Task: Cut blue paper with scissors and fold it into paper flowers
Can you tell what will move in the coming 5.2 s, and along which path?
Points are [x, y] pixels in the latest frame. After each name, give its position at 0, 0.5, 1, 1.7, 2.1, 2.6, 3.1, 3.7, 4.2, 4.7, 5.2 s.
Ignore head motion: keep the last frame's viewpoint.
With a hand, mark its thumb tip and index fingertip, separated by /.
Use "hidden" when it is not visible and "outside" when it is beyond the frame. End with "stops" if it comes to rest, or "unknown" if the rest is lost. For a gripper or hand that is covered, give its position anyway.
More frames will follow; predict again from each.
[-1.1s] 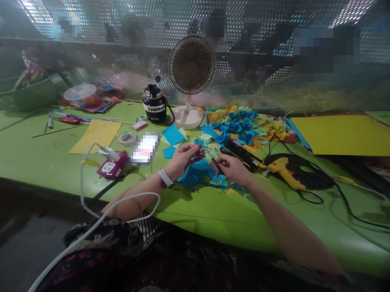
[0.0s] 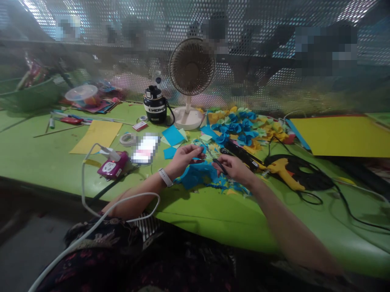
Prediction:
left hand: [211, 146]/[208, 149] [211, 146]/[208, 149] [211, 147]/[208, 150] [210, 144]/[207, 148] [209, 144]/[206, 147] [209, 144]/[206, 147] [208, 144]/[206, 147] [207, 141]/[205, 145] [204, 144]/[205, 145] [206, 145]/[208, 146] [203, 144]/[206, 141]
right hand: [215, 164]/[224, 166] [214, 164]/[224, 166] [215, 163]/[224, 167] [216, 162]/[225, 167] [215, 163]/[225, 167] [215, 162]/[225, 167] [214, 163]/[224, 167] [217, 158]/[226, 162] stops

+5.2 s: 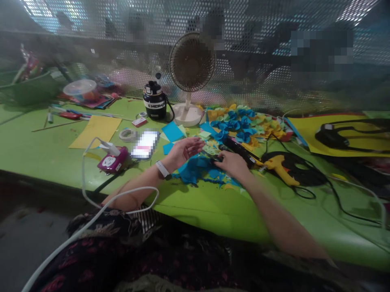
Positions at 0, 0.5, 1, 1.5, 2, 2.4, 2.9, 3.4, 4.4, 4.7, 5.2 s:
small blue paper cutout: [200, 141] [194, 150] [195, 153] [198, 158] [206, 151] [205, 148] [205, 150] [207, 154] [206, 152] stops
left hand: [202, 140]/[205, 138] [202, 155]/[198, 153] [201, 158]/[199, 157] [203, 163]/[200, 161] [207, 152]/[208, 147] [213, 149]/[209, 143] [214, 155]/[206, 155] [213, 160]/[211, 160] [211, 149]/[205, 152] [213, 150]/[207, 153] [214, 149]/[209, 153]
right hand: [221, 161]/[224, 157] [218, 159]/[220, 159] [203, 172]/[206, 172] [214, 155]/[219, 157] [218, 153]/[219, 152] [216, 152]/[217, 152] [217, 152]/[217, 150] [214, 155]/[214, 154] [218, 162]/[210, 164] [219, 159]/[213, 160] [216, 154]/[219, 155]

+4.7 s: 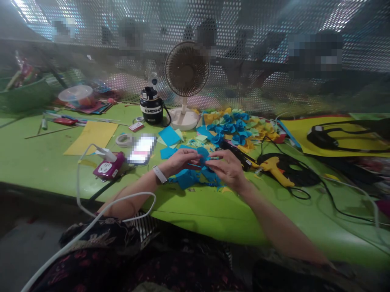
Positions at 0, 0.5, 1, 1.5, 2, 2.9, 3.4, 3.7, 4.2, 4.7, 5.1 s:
small blue paper cutout: [203, 155] [204, 153] [204, 158] [206, 160] [206, 160] [205, 160] [204, 160] [205, 160] [197, 148] [196, 148] [197, 152]
left hand: [209, 153]/[204, 156] [211, 152]/[206, 157] [210, 158]/[208, 156] [210, 162]/[208, 160] [210, 162]/[206, 161] [210, 162]/[206, 162] [209, 162]/[205, 161] [209, 161]/[203, 158] [203, 149]/[197, 150] [201, 149]/[195, 150] [201, 154]/[196, 153]
right hand: [216, 162]/[210, 163] [213, 157]/[216, 158] [217, 157]/[217, 158] [214, 159]/[217, 157] [214, 157]/[216, 157] [213, 159]/[216, 158] [214, 158]/[215, 158] [216, 155]/[215, 156] [218, 182]/[216, 182] [236, 167]/[235, 165] [233, 150]/[237, 142]

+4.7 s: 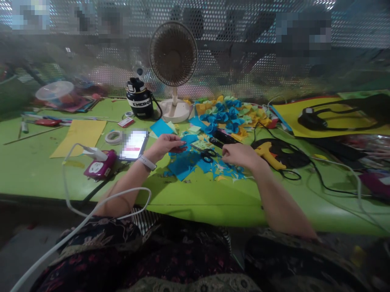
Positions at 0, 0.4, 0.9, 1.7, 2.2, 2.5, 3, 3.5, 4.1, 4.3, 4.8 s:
small blue paper cutout: [190, 140] [191, 144] [190, 145] [187, 150] [199, 149] [199, 151] [198, 151] [198, 152] [197, 151] [197, 151] [189, 147]
black stapler: [228, 140] [228, 142] [220, 141] [207, 165] stops
left hand: [194, 141]/[189, 142] [195, 146]/[190, 145] [193, 146]/[189, 145] [193, 154]/[188, 150] [203, 150]/[201, 149] [204, 153]/[201, 151] [204, 151]/[199, 153] [204, 153]/[197, 154] [203, 152]/[198, 153] [203, 153]/[200, 151] [194, 146]/[189, 144]
right hand: [231, 156]/[230, 154] [227, 139]/[230, 131] [227, 138]/[224, 130] [209, 163]/[210, 157] [206, 147]/[208, 147] stops

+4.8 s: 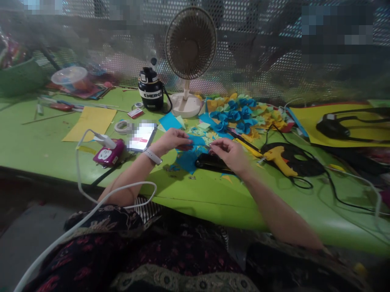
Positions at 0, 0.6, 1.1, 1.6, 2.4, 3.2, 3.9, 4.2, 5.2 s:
small blue paper cutout: [197, 143] [199, 153] [197, 157] [198, 159] [197, 161] [199, 168] [207, 151] stops
left hand: [202, 142]/[197, 140] [207, 160]/[201, 155] [206, 162]/[201, 156] [205, 161]/[200, 156] [206, 162]/[200, 156] [202, 166]/[199, 162] [209, 151]/[204, 148] [209, 153]/[206, 150] [209, 154]/[205, 152]
right hand: [215, 145]/[216, 145] [217, 146]/[215, 147] [209, 143]/[209, 143] [199, 139]/[201, 137] [201, 140]/[200, 138] [210, 170]/[219, 180] [208, 151]/[214, 159] [212, 151]/[217, 160] [210, 154]/[217, 160]

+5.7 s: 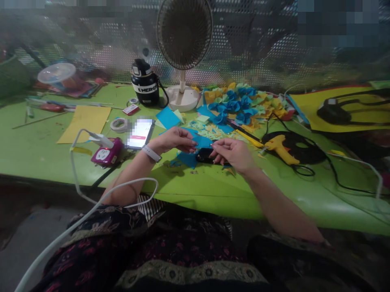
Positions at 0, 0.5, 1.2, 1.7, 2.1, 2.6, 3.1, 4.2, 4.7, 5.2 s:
small blue paper cutout: [202, 144] [200, 147] [198, 154] [198, 155] [198, 155] [198, 155] [197, 155] hidden hidden hidden
left hand: [204, 143]/[199, 142] [206, 151]/[199, 148] [206, 155]/[200, 151] [205, 156]/[200, 152] [206, 157]/[200, 152] [207, 157]/[200, 152] [206, 156]/[200, 153] [230, 140]/[224, 145] [224, 140]/[223, 145] [219, 136]/[225, 128]
right hand: [215, 143]/[219, 147] [218, 141]/[220, 143] [206, 126]/[206, 124] [198, 130]/[201, 125] [198, 131]/[200, 126] [199, 131]/[200, 128] [199, 132]/[200, 130] unknown

